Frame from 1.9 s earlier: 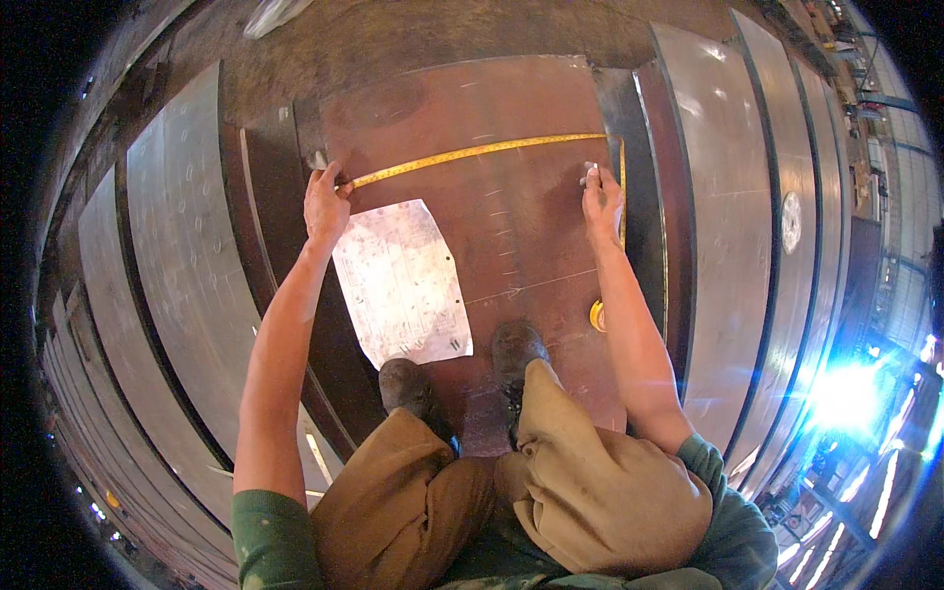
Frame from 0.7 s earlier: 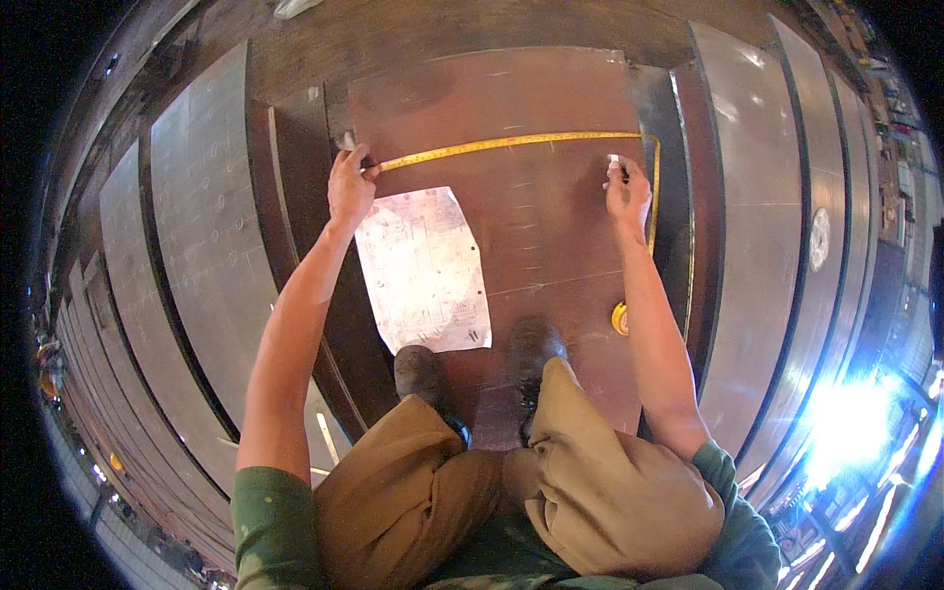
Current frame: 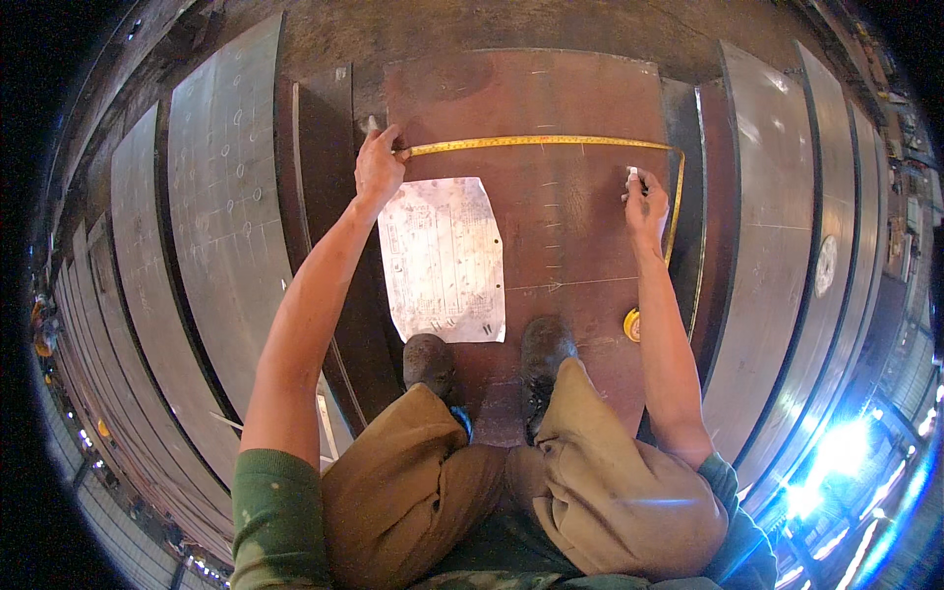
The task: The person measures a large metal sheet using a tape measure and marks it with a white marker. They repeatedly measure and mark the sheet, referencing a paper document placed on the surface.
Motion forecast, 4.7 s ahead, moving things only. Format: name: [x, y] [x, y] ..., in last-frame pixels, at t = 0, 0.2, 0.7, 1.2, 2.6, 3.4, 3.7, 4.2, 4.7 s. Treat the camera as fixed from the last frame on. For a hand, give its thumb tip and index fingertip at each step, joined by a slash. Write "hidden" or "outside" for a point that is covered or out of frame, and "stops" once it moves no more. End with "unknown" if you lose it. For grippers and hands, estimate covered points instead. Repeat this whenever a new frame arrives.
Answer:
white chalk marker: [631, 176] [626, 176] [619, 179] [619, 165] [536, 152] [601, 150] [615, 148] [613, 151] [602, 149]
right hand: [631, 174]/[631, 171] [626, 176]/[626, 172] [620, 177]/[618, 172] [619, 163]/[619, 161] [538, 155]/[543, 151] [602, 153]/[606, 151] [617, 149]/[621, 151] [613, 153]/[618, 151] [602, 153]/[606, 150]

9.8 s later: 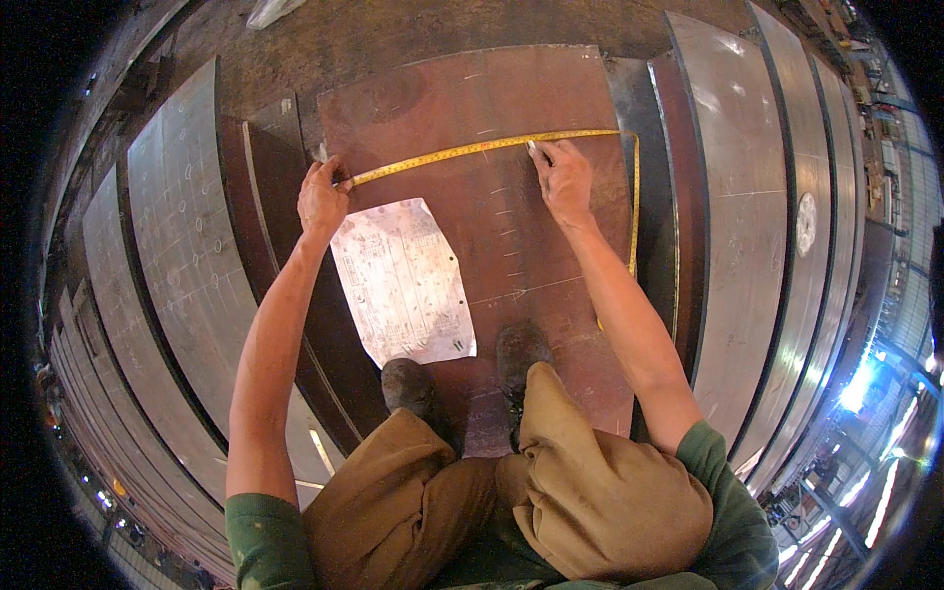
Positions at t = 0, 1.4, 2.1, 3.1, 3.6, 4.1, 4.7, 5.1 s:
white chalk marker: [533, 147] [553, 145] [550, 145] [592, 263] [586, 263] [583, 263] [601, 216] [610, 205]
right hand: [534, 151]/[538, 147] [554, 148]/[558, 146] [551, 147]/[553, 147] [579, 252]/[577, 247] [573, 258]/[573, 251] [565, 257]/[568, 249] [591, 205]/[596, 203] [606, 186]/[605, 187]

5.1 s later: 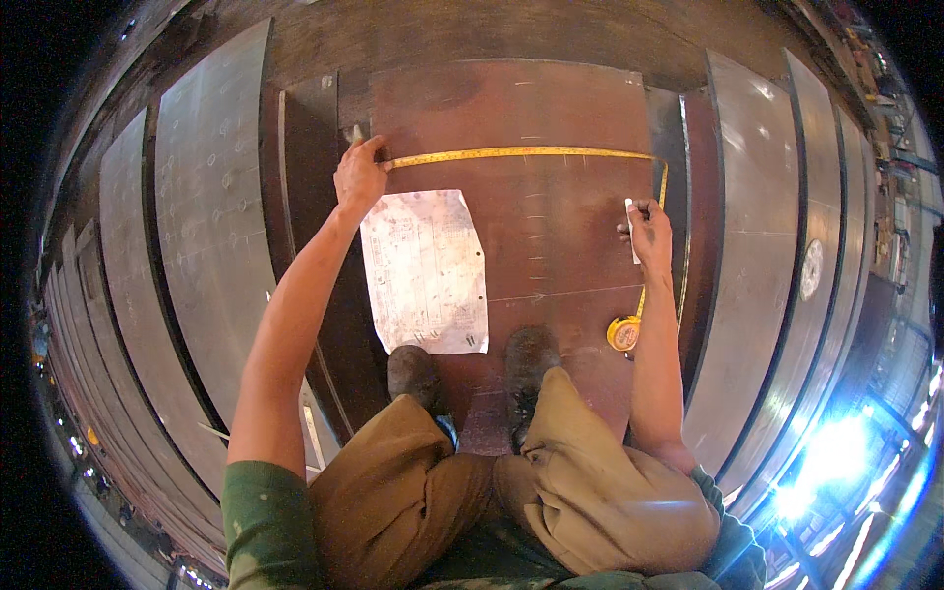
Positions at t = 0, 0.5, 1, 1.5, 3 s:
white chalk marker: [631, 224] [625, 193] [624, 178] [601, 161] [589, 157]
left hand: [385, 161]/[383, 138] [381, 162]/[376, 139] [383, 163]/[379, 144] [379, 163]/[375, 150] [369, 163]/[365, 147]
right hand: [631, 206]/[629, 207] [625, 193]/[626, 192] [621, 180]/[627, 175] [601, 164]/[607, 159] [591, 160]/[596, 159]

